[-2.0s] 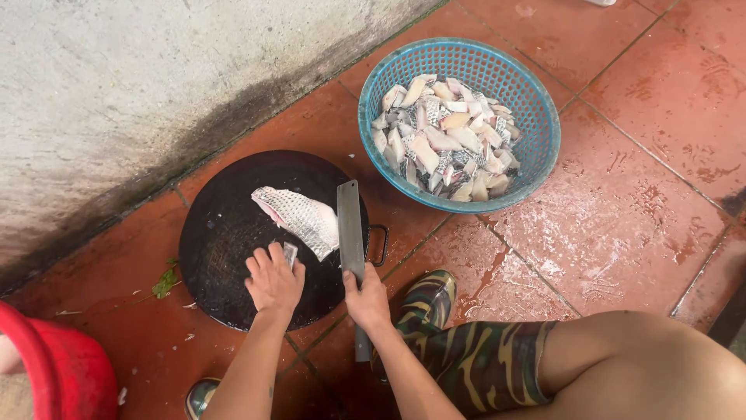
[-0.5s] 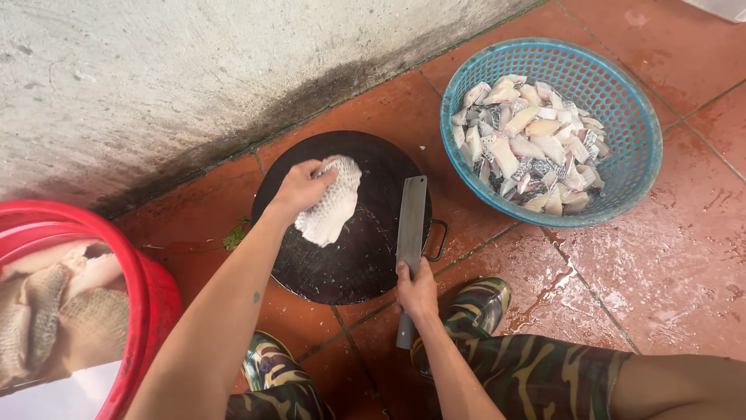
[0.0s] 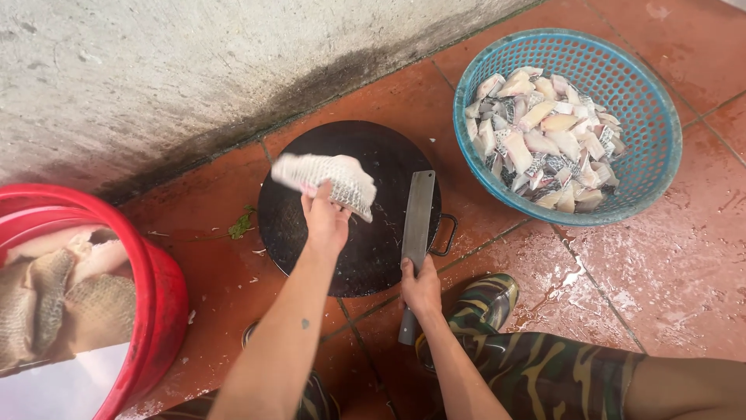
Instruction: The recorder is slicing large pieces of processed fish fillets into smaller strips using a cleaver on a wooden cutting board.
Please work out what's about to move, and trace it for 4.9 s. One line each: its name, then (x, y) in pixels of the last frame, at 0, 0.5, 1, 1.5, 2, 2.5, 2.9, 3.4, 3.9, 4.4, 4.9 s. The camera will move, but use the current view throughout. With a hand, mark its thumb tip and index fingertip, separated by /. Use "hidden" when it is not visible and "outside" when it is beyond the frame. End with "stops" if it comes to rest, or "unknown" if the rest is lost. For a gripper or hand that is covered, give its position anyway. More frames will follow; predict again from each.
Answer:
steel cleaver: (416, 238) (412, 239) (411, 240) (391, 234) (381, 237) (357, 191) (375, 221) (373, 213) (374, 212) (374, 220) (374, 245)
narrow fish fillet: (328, 182) (327, 189) (336, 216) (346, 220) (346, 219) (336, 217) (339, 217) (337, 221) (344, 222) (345, 223) (337, 228)
left hand: (328, 185)/(318, 179) (334, 194)/(316, 186) (334, 224)/(312, 230) (340, 232)/(333, 197) (344, 227)/(354, 215) (344, 230)/(357, 212) (348, 229)/(358, 210) (340, 232)/(353, 211) (344, 238)/(349, 215) (339, 236)/(348, 213) (335, 240)/(346, 222)
right hand: (405, 258)/(409, 263) (402, 259)/(405, 261) (400, 261)/(405, 264) (399, 268)/(408, 269) (398, 285)/(405, 273) (374, 227)/(379, 220) (385, 253)/(394, 250) (385, 239)/(394, 237) (385, 245)/(391, 238) (386, 251)/(395, 250) (395, 281)/(396, 272)

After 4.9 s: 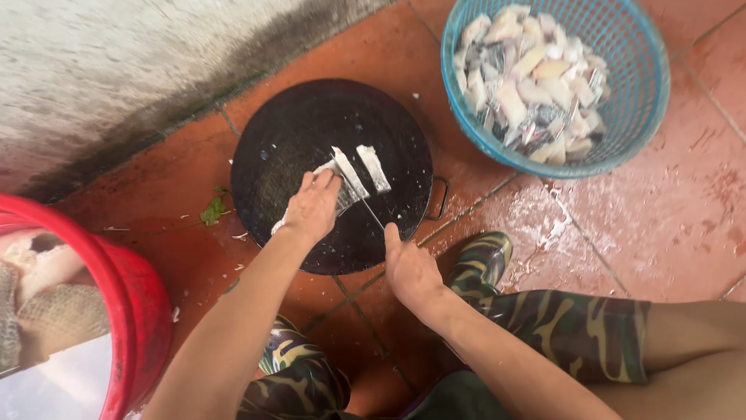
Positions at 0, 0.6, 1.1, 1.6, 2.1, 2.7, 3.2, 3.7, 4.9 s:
steel cleaver: (371, 212) (340, 158) (345, 170) (363, 188) (351, 209) (345, 197) (344, 191) (326, 164) (348, 221)
left hand: (326, 210)/(335, 189) (329, 203)/(340, 177) (331, 204)/(339, 178) (329, 212)/(333, 187) (327, 213)/(327, 189) (327, 208)/(329, 185) (328, 226)/(326, 194) (327, 225)/(325, 197) (328, 221)/(326, 203)
right hand: (396, 248)/(396, 239) (357, 196)/(363, 183) (365, 205)/(368, 187) (381, 220)/(387, 210) (379, 252)/(379, 236) (360, 230)/(367, 214) (362, 226)/(370, 219) (342, 198)/(350, 189) (373, 265)/(374, 255)

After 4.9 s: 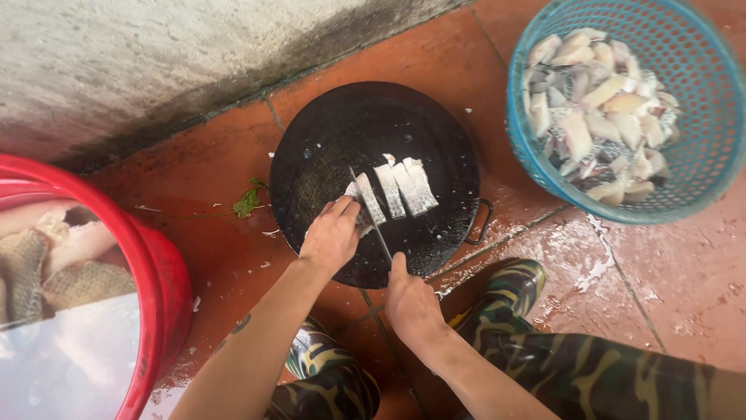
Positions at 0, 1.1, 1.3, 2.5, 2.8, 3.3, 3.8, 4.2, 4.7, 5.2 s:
steel cleaver: (378, 233) (365, 208) (382, 206) (383, 227) (389, 248) (368, 208) (386, 235) (373, 217) (382, 264) (362, 229)
left hand: (356, 230)/(356, 211) (352, 227)/(353, 208) (353, 221)/(338, 198) (347, 238)/(350, 213) (349, 240)/(351, 223) (355, 239)/(359, 222) (355, 233)/(355, 214) (350, 241)/(352, 221) (339, 246)/(342, 238) (342, 244)/(348, 232)
right hand: (399, 284)/(400, 272) (378, 245)/(387, 240) (405, 242)/(413, 237) (407, 264)/(414, 251) (423, 305)/(422, 269) (388, 244)/(395, 238) (404, 270)/(411, 260) (395, 247)/(403, 243) (419, 314)/(416, 292) (384, 267)/(390, 260)

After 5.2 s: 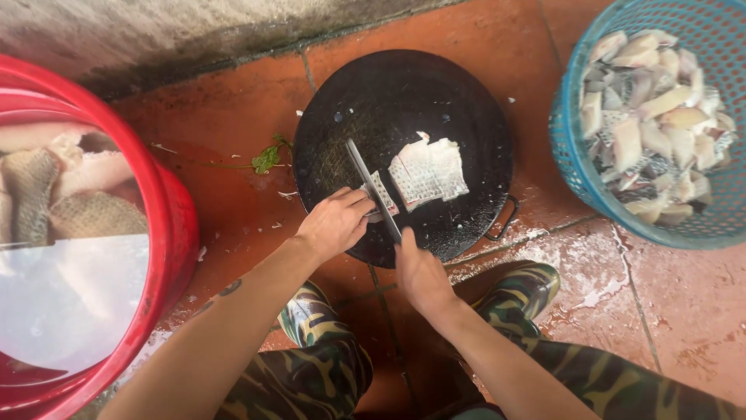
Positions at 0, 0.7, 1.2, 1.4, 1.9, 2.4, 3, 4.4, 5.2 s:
steel cleaver: (382, 208) (394, 235) (398, 235) (388, 248) (357, 191) (400, 215) (500, 221) (496, 205) (501, 200)
narrow fish fillet: (403, 182) (404, 183) (406, 179) (405, 178) (407, 178) (409, 173) (420, 178) hidden hidden
left hand: (361, 220)/(368, 209) (359, 218)/(366, 207) (349, 228)/(354, 215) (348, 227)/(351, 215) (348, 224)/(352, 216) (349, 205)/(347, 191) (467, 181)/(402, 145) (405, 196)/(398, 172) (513, 98)/(482, 58)
right hand: (399, 251)/(407, 244) (417, 283)/(424, 260) (420, 282)/(428, 273) (421, 304)/(422, 288) (372, 232)/(382, 226) (417, 254)/(425, 250) (491, 235)/(490, 245) (486, 224)/(484, 231) (492, 226)/(505, 226)

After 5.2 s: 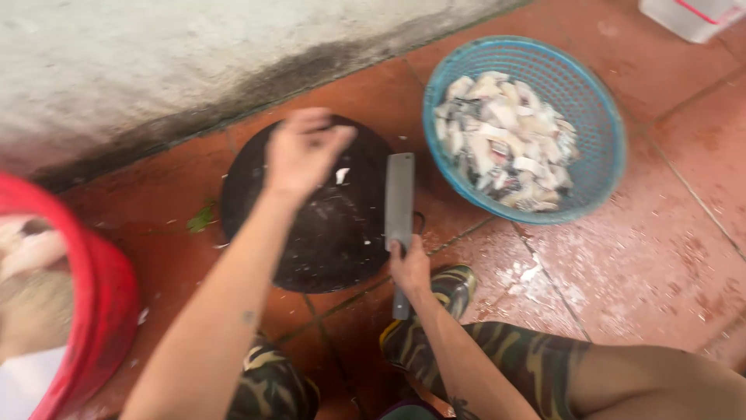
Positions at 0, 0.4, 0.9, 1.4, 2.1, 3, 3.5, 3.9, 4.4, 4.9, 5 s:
steel cleaver: (400, 219) (397, 207) (393, 208) (397, 214) (396, 220) (399, 224) (397, 225) (395, 219) (313, 211) (325, 225) (326, 225)
wide scaly fish fillet: (37, 310) (37, 310) (49, 312) outside (300, 215) (304, 228) (333, 203) (326, 213) (316, 213) stops
left hand: (349, 136)/(326, 115) (10, 303)/outside (56, 297)/(8, 325) outside (274, 218)/(277, 219) (318, 232)/(321, 208) (320, 191)/(314, 175) (285, 209)/(283, 211) (286, 203)/(284, 183) (291, 223)/(290, 194) (292, 223)/(290, 195)
right hand: (397, 242)/(410, 241) (385, 232)/(405, 229) (381, 233)/(399, 234) (384, 236)/(400, 237) (384, 241)/(399, 242) (386, 244)/(400, 246) (384, 243)/(398, 250) (393, 243)/(398, 244) (329, 244)/(337, 238) (346, 256)/(352, 252) (346, 256)/(351, 250)

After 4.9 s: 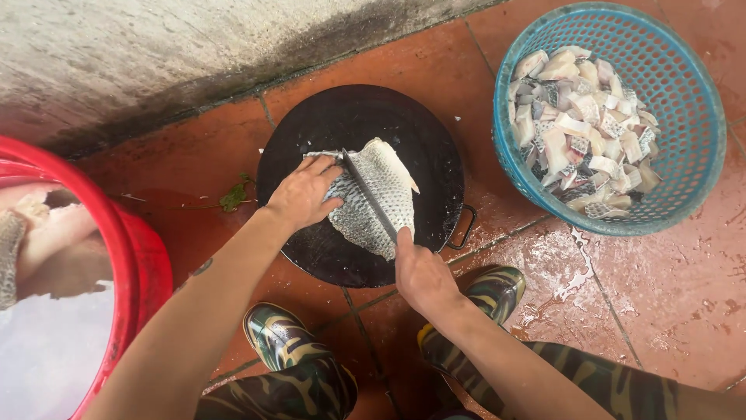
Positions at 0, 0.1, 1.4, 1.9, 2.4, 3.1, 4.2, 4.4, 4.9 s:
steel cleaver: (380, 213) (381, 213) (350, 167) (387, 220) (360, 180) (380, 212) (398, 237) (381, 221) (378, 222)
left hand: (338, 203)/(338, 170) (338, 203)/(338, 170) (338, 201)/(338, 170) (342, 201)/(327, 149) (338, 208)/(324, 162) (337, 210)/(322, 161) (337, 210)/(323, 162) (338, 211)/(322, 166) (335, 209)/(317, 160)
right hand: (402, 252)/(408, 247) (402, 251)/(407, 244) (368, 201)/(376, 196) (404, 254)/(414, 248) (375, 213)/(384, 204) (398, 245)/(408, 238) (431, 284)/(438, 270) (398, 252)/(405, 242) (394, 252)/(404, 248)

